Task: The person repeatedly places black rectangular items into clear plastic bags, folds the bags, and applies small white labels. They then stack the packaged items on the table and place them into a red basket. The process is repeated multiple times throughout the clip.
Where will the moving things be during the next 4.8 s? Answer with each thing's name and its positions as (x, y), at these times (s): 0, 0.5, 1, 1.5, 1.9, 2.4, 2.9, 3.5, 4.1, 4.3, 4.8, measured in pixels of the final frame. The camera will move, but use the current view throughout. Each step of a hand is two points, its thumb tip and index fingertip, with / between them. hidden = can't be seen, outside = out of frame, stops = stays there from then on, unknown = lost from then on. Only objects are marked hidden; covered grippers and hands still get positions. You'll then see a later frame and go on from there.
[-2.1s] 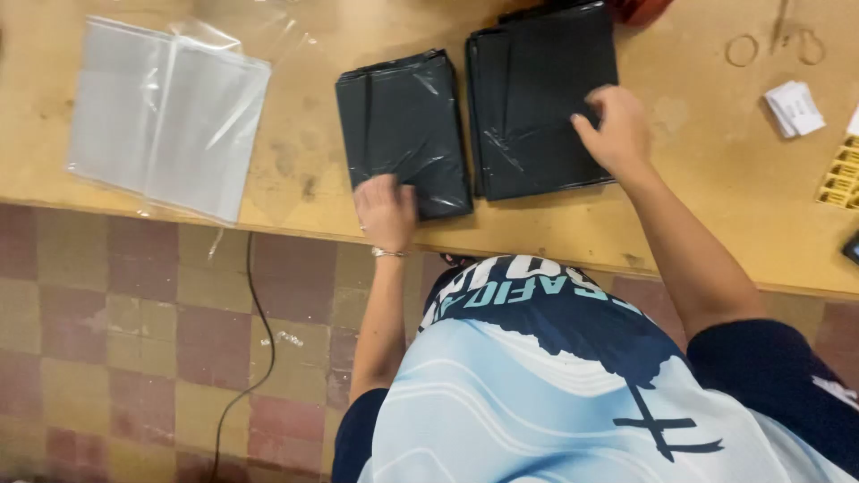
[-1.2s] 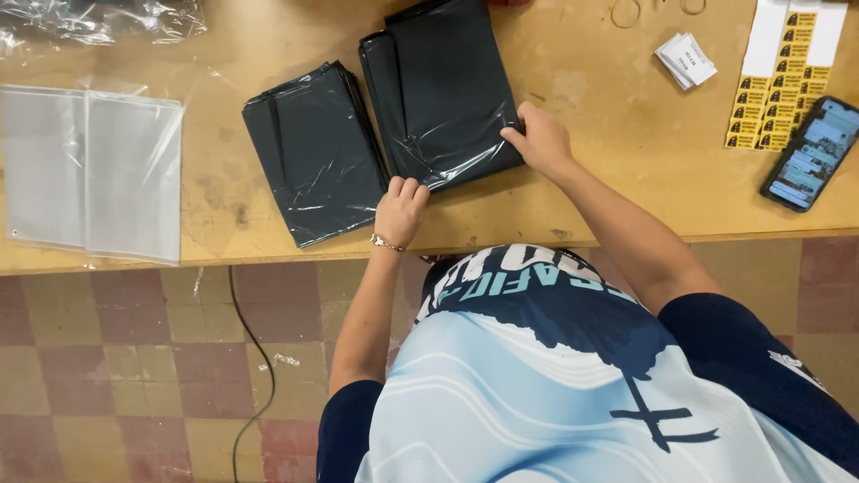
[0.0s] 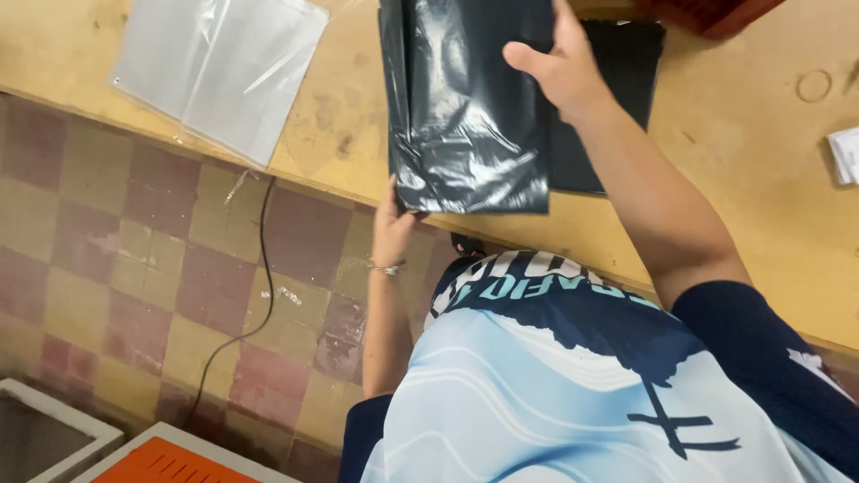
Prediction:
stack of folded black plastic bags: (441, 117) (441, 117) (441, 117) (441, 117) (444, 111) (448, 102) (464, 107) (541, 166) (527, 169) stops
bundle of folded black plastic bags: (468, 101) (451, 105) (445, 105) (445, 105) hidden hidden hidden hidden hidden hidden hidden
bundle of folded black plastic bags: (615, 101) (615, 101) (580, 106) (607, 105) (458, 96) (439, 100) hidden hidden hidden hidden hidden
clear plastic bag: hidden hidden hidden hidden hidden hidden outside outside (290, 32) (250, 37) (219, 45)
left hand: (418, 212)/(399, 173) (391, 173)/(386, 165) (516, 211)/(525, 197) (554, 186)/(537, 156) (397, 159)/(396, 154) (388, 141)/(381, 145) (406, 121)/(410, 126) (374, 136)/(363, 125) (352, 110)/(350, 108) (350, 103)/(346, 101) (352, 128)/(353, 119)
right hand: (505, 47)/outside (489, 69)/(503, 45) (612, 111)/(653, 97) (610, 92)/(628, 98) (510, 81)/(521, 68) (499, 83)/(512, 76) (483, 87)/(500, 93) (584, 161)/(594, 157) (474, 123)/(481, 92) (380, 107)/(348, 64) (362, 87)/(370, 84)

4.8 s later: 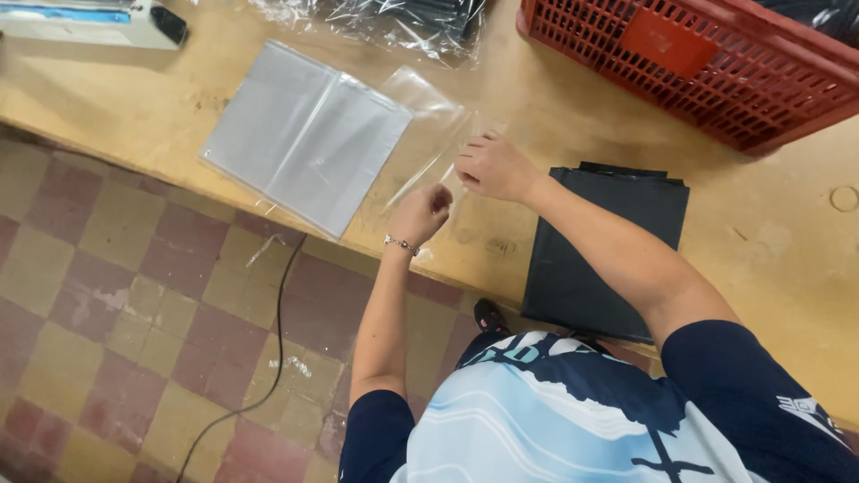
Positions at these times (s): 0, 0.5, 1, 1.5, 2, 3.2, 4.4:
clear plastic bag: (429, 148) (456, 150) (606, 216) (849, 226) outside (706, 113) (782, 119)
left hand: (447, 211)/(449, 203) (471, 194)/(470, 190) (502, 197)/(485, 197) (541, 228)/(540, 226) (576, 206)/(566, 214) (528, 182)/(535, 172) (566, 174)/(552, 178)
right hand: (462, 177)/(472, 176) (483, 196)/(490, 188) (546, 188)/(558, 184) (673, 191)/(683, 181) (772, 165)/(796, 168) (645, 187)/(648, 179) (685, 197)/(681, 200)

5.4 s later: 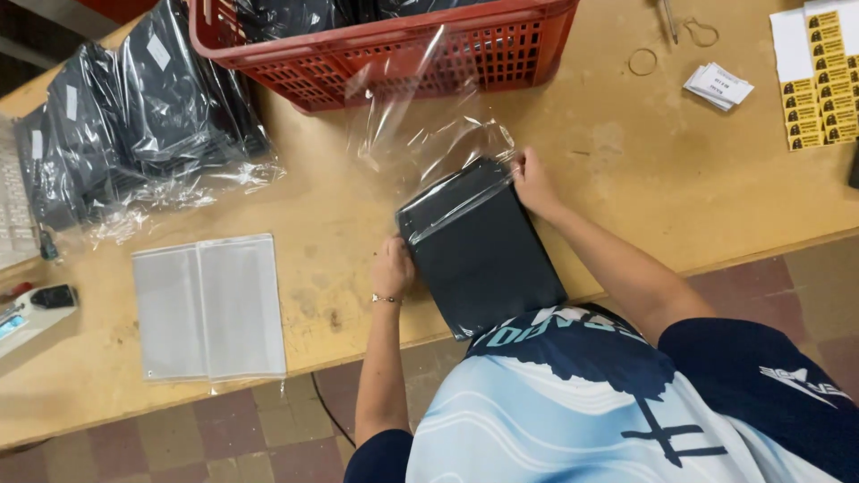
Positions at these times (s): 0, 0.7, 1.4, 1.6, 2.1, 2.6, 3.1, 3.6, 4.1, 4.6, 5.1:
clear plastic bag: (429, 134) (443, 134) (446, 132) (447, 133) (451, 131) (455, 125) (452, 131) (443, 137) (441, 136) (445, 150) (469, 205)
left hand: (406, 251)/(405, 244) (416, 226)/(410, 234) (403, 214)/(412, 219) (416, 218)/(426, 210) (407, 218)/(418, 213) (412, 226)/(423, 225) (405, 218)/(404, 214) (406, 208)/(395, 224) (414, 205)/(403, 225) (407, 238)/(405, 237) (437, 298)/(434, 280)
right hand: (511, 164)/(516, 163) (519, 175)/(507, 162) (506, 184)/(497, 180) (500, 180)/(485, 181) (503, 189)/(503, 191) (505, 189)/(502, 195) (512, 166)/(509, 152) (500, 160)/(495, 148) (496, 162)/(512, 156) (518, 168)/(522, 163) (555, 231)/(555, 226)

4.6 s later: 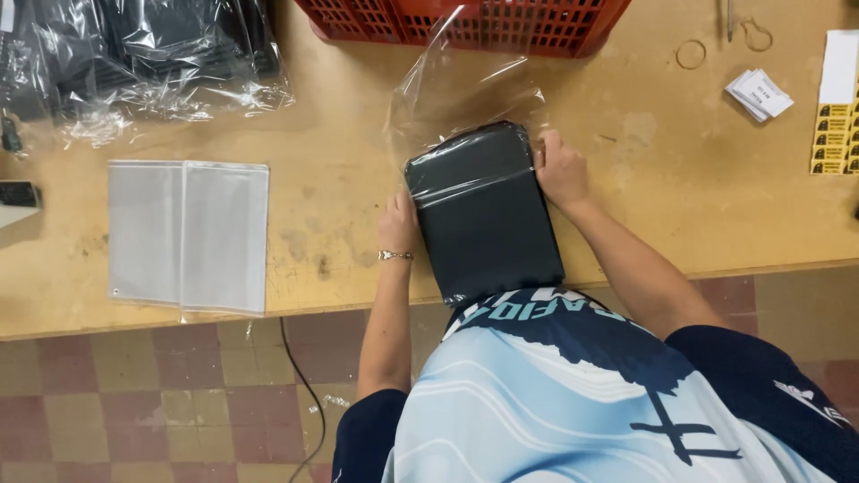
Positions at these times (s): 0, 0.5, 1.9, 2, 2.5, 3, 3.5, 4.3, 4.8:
stack of folded black plastic bags: (485, 213) (485, 221) (441, 140) (444, 151) (450, 158) stops
clear plastic bag: (466, 114) (477, 177) (462, 146) (467, 159) (477, 165) (476, 163) (487, 161) (481, 157) (470, 168)
small white label: hidden hidden hidden hidden (764, 86) (762, 83) (768, 85) (517, 218) (427, 162)
left hand: (409, 200)/(407, 198) (428, 266)/(428, 246) (432, 239)/(420, 277) (485, 264)/(475, 283) (536, 271)/(526, 291) (542, 267)/(531, 284) (555, 264)/(538, 275) (552, 258)/(547, 258) (548, 268)/(546, 270)
right hand: (537, 147)/(541, 142) (557, 218)/(558, 214) (558, 54)/(545, 59) (570, 81)/(560, 85) (767, 100)/(792, 88) (778, 99)/(785, 88) (762, 90)/(779, 76) (528, 209)/(506, 199) (486, 152)/(483, 113)

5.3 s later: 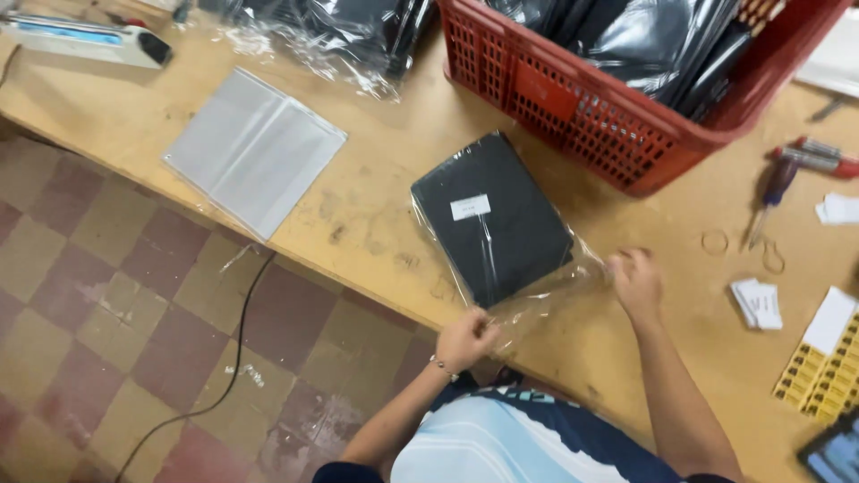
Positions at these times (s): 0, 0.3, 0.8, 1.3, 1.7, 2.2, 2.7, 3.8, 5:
stack of folded black plastic bags: (491, 219) (490, 220) (475, 246) (336, 200) (244, 119) outside outside outside outside
clear plastic bag: (505, 239) (499, 240) (482, 270) (325, 217) (236, 138) outside outside outside outside
small white label: (470, 207) (467, 208) (441, 226) (289, 152) (172, 67) outside outside outside hidden
left hand: (497, 331)/(486, 326) (476, 265)/(460, 272) (454, 279)/(444, 288) (258, 211)/(261, 225) (166, 170)/(185, 167) (140, 51)/(144, 39) outside (208, 146)/(221, 140) (447, 146)/(456, 138)
right hand: (612, 256)/(621, 245) (528, 201)/(554, 196) (528, 231)/(526, 239) (388, 227)/(390, 221) (284, 138)/(306, 141) (176, 1)/outside outside (330, 145)/(337, 140) (557, 25)/(568, 28)

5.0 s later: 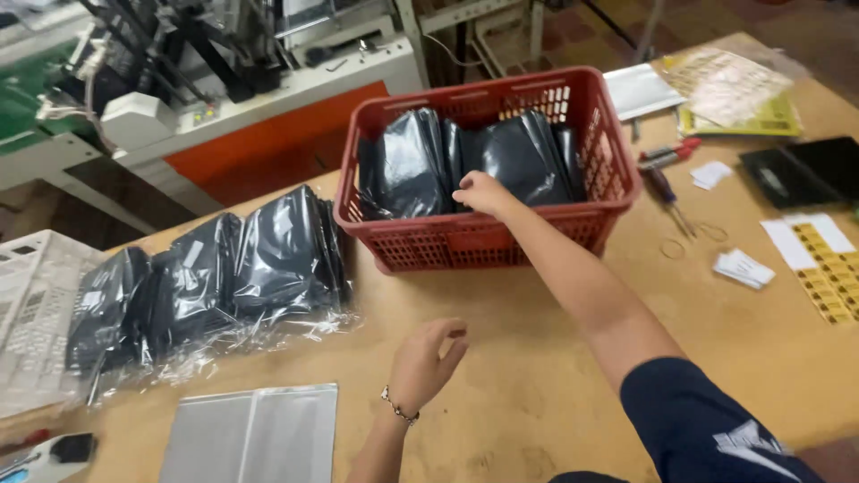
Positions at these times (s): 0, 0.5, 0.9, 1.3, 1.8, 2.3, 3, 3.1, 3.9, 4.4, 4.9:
bundle of folded black plastic bags: (409, 164) (412, 157) (408, 157) (473, 214) (502, 371) (480, 371) stops
bundle of folded black plastic bags: hidden hidden hidden hidden (441, 165) (441, 165) (441, 165) (441, 165) (432, 169) (428, 154) (438, 149)
left hand: (464, 341)/(464, 328) (446, 270)/(448, 264) (456, 302)/(464, 299) (412, 287)/(465, 262) (455, 364)/(457, 349) (419, 324)/(415, 316) (460, 186)/(458, 183) (459, 190)/(458, 184) (477, 229)/(439, 223) (413, 183)/(403, 183) (428, 112)/(417, 111)
right hand: (455, 193)/(461, 188) (414, 176)/(429, 190) (420, 147)/(426, 142) (509, 177)/(504, 157) (552, 368)/(539, 338) (622, 375)/(610, 367) (652, 269)/(642, 272) (637, 255)/(632, 256) (562, 194)/(564, 195) (556, 199)/(557, 200) (477, 147)/(454, 183)

